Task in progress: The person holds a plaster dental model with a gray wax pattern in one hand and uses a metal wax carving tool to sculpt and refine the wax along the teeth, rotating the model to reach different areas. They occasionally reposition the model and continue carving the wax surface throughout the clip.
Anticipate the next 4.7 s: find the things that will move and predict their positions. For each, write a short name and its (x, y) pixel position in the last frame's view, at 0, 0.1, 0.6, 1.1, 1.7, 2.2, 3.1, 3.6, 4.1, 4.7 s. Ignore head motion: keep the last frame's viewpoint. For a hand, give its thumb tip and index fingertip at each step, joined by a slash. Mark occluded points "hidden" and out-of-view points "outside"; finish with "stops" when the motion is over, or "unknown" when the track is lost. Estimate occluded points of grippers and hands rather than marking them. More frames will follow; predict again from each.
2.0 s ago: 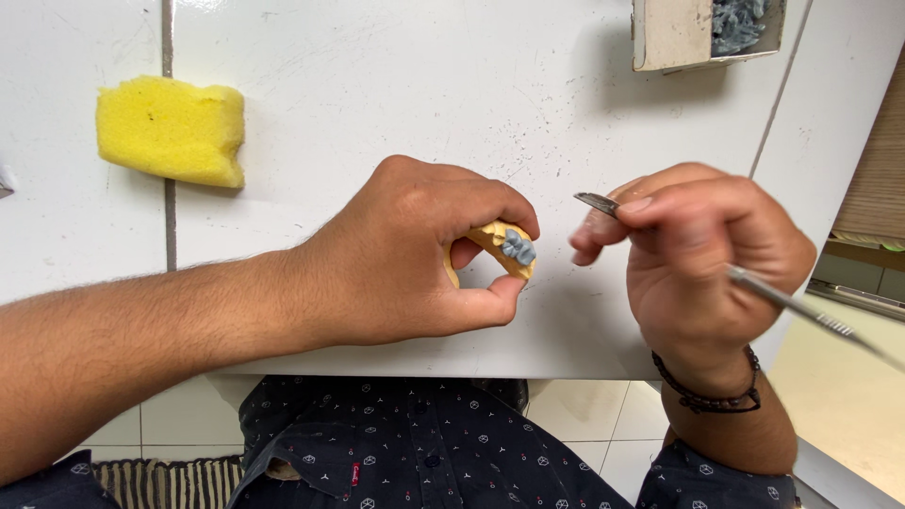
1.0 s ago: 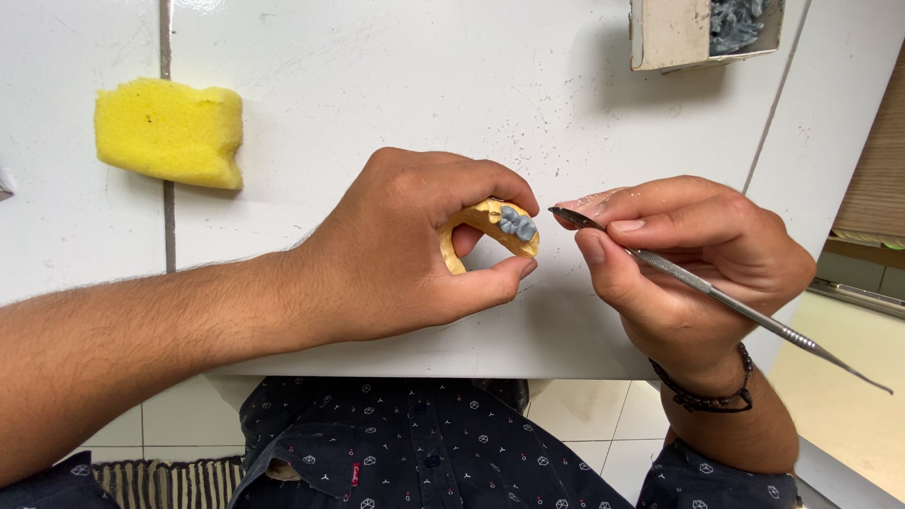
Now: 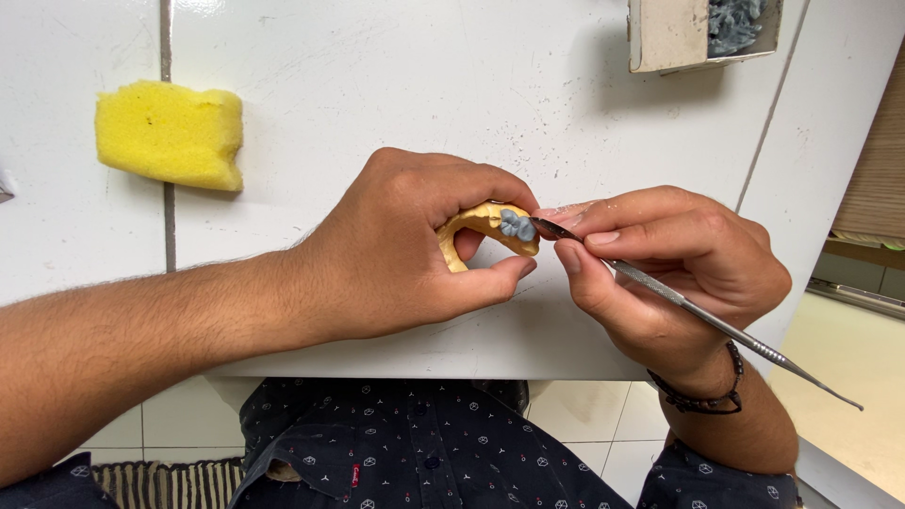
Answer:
yellow plaster dental model with gray wax: (484, 221) (485, 220) (482, 204) (477, 200) (479, 201) (477, 203) (480, 205) (481, 203) (484, 189) (480, 207)
metal wax carving tool: (693, 308) (695, 308) (692, 290) (688, 288) (689, 287) (675, 289) (674, 289) (673, 288) (680, 300) (683, 311)
left hand: (523, 265)/(533, 223) (524, 274)/(535, 224) (473, 126)/(537, 215) (444, 132)/(535, 214) (447, 133)/(535, 218) (454, 136)/(526, 216) (471, 118)/(525, 223) (461, 133)/(524, 225) (520, 246)/(526, 199) (470, 284)/(531, 204)
right hand: (565, 237)/(602, 230) (563, 238)/(600, 232) (580, 218)/(611, 206) (578, 213)/(608, 202) (578, 213)/(606, 201) (565, 218)/(588, 204) (561, 218)/(586, 205) (562, 219)/(586, 205) (568, 220)/(600, 213) (555, 233)/(593, 226)

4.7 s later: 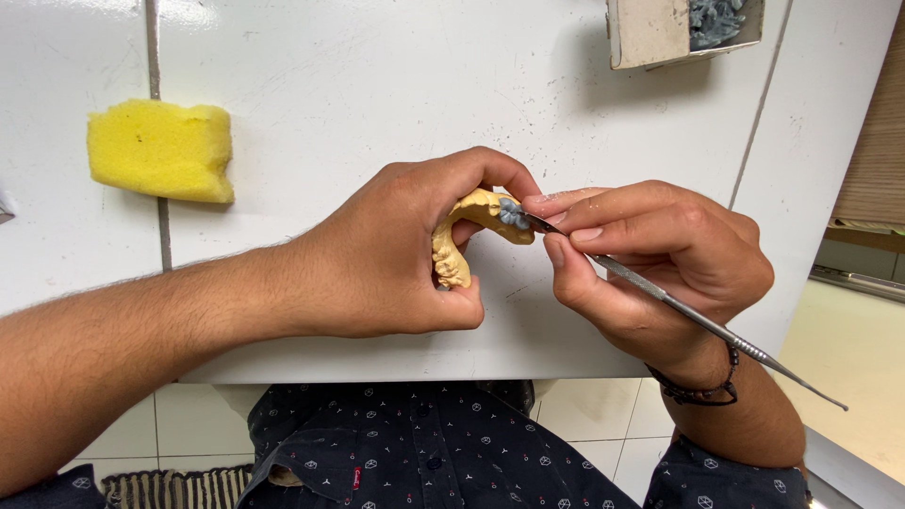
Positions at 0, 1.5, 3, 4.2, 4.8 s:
metal wax carving tool: (679, 305) (678, 303) (647, 332) (652, 328) (651, 326)
left hand: (467, 285)/(524, 204) (466, 271)/(504, 195) (499, 263)/(483, 215) stops
right hand: (549, 231)/(586, 224) (553, 228)/(588, 223) (518, 253)/(557, 256) (525, 257)/(565, 261) (525, 251)/(569, 261)

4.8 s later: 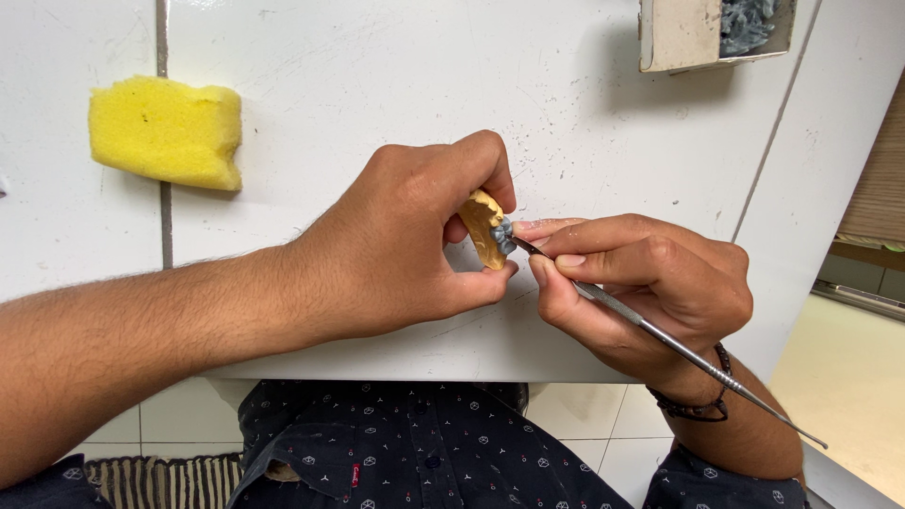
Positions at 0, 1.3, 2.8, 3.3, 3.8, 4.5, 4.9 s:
yellow plaster dental model with gray wax: (484, 225) (498, 277) (485, 245) (487, 247) (488, 249) (498, 242) (496, 244)
metal wax carving tool: (660, 335) (774, 288) (662, 359) (666, 359) stops
left hand: (507, 265)/(491, 213) (500, 318)/(515, 284) (487, 287)/(495, 243) (491, 291)/(497, 244) (493, 292)/(498, 246) (508, 273)/(506, 235) (509, 271)/(506, 235)
right hand: (535, 254)/(579, 266) (712, 214)/(667, 195) (522, 284)/(546, 275) (523, 281)/(547, 277) (525, 285)/(553, 279) (539, 284)/(573, 276) (540, 285)/(575, 277)

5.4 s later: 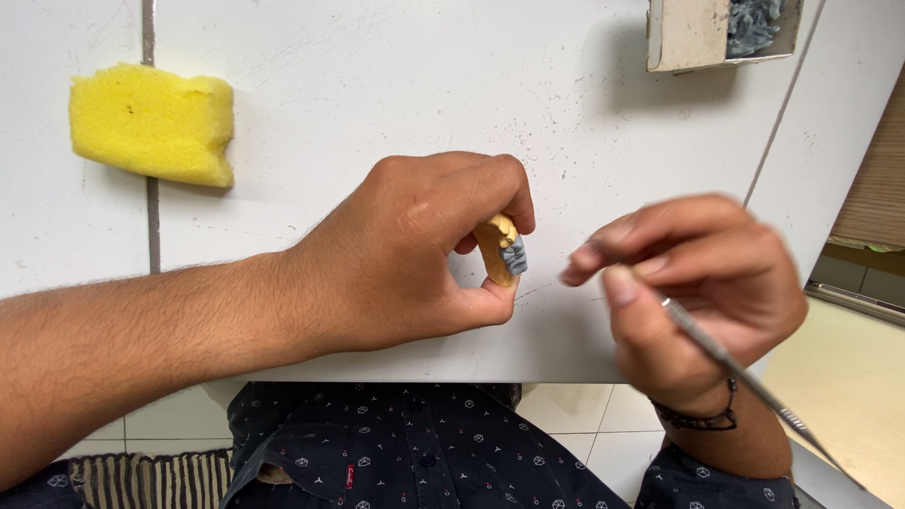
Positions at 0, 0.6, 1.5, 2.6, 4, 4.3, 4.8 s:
yellow plaster dental model with gray wax: (498, 245) (487, 235) (493, 227) (482, 231) (478, 266) stops
metal wax carving tool: (718, 355) (609, 385) (737, 304) (679, 322) (673, 339) stops
left hand: (506, 272)/(506, 232) (497, 288)/(498, 240) (520, 294)/(514, 229) (522, 314)/(546, 197) (523, 328)/(540, 225) (520, 328)/(537, 225) (522, 326)/(547, 222)
right hand: (618, 259)/(644, 255) (572, 285)/(528, 262) (755, 223)/(632, 195) (567, 250)/(592, 230) (562, 260)/(601, 272) stops

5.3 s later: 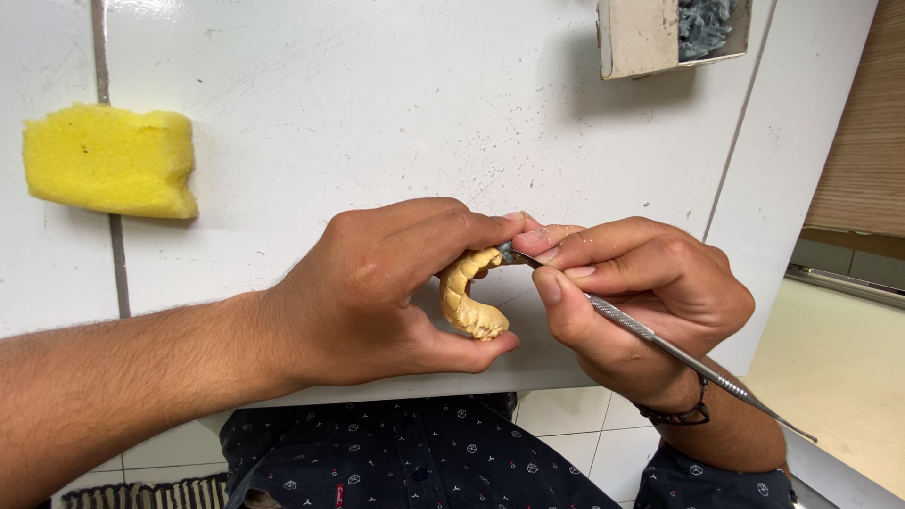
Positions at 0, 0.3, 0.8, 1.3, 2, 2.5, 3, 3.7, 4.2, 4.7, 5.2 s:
yellow plaster dental model with gray wax: (455, 281) (456, 281) (455, 285) (465, 283) (454, 300) (453, 302) (452, 299) (448, 288) stops
metal wax carving tool: (658, 341) (660, 340) (671, 337) (744, 323) (665, 366) (668, 362) (673, 355) (662, 345) (663, 343) (665, 349) (669, 352)
left hand: (505, 335)/(518, 234) (504, 333)/(516, 233) (506, 336)/(530, 228) (501, 386)/(555, 255) (492, 334)/(535, 224) (488, 322)/(532, 229) (482, 318)/(534, 228) (475, 312)/(524, 227) (472, 307)/(520, 228) (468, 299)/(525, 226) (471, 306)/(525, 230)
right hand: (548, 268)/(583, 275) (548, 268)/(581, 279) (568, 276)/(602, 282) (669, 247)/(698, 244) (558, 294)/(597, 296) (553, 293)/(592, 295) (556, 286)/(593, 291) (541, 271)/(576, 289) stops

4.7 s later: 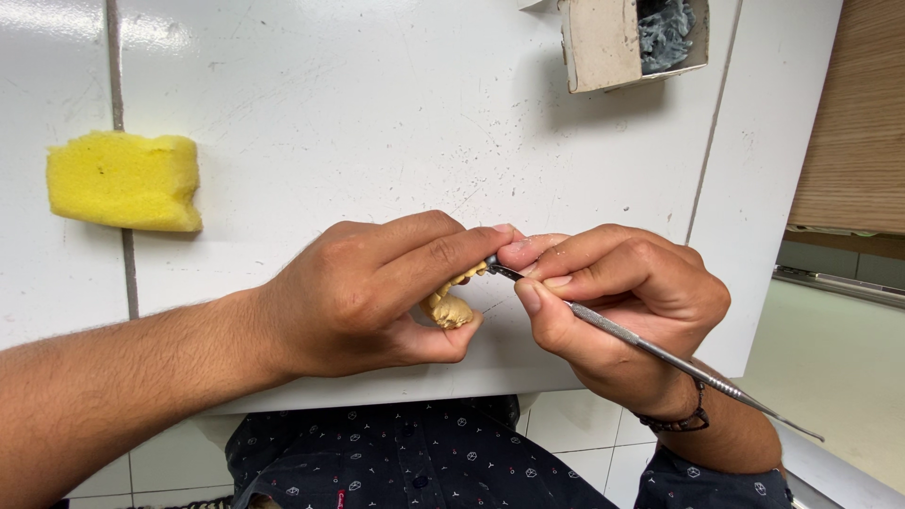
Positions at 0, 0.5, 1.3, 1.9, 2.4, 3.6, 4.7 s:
yellow plaster dental model with gray wax: (441, 296) (439, 298) (435, 363) (432, 306) (437, 305) (439, 304) (434, 298)
metal wax carving tool: (649, 346) (653, 350) (680, 327) (628, 426) (684, 359) (703, 330) (646, 324)
left hand: (460, 306)/(509, 232) (463, 312)/(509, 236) (478, 397)/(528, 306) (470, 359)/(514, 245) (459, 370)/(518, 266) (471, 378)/(503, 264) (479, 363)/(492, 249)
right hand: (526, 280)/(561, 293) (529, 280)/(560, 295) (598, 271)/(616, 276) (600, 459)/(521, 342) (775, 401)/(611, 297) (558, 296)/(575, 275) (521, 288)/(552, 284)

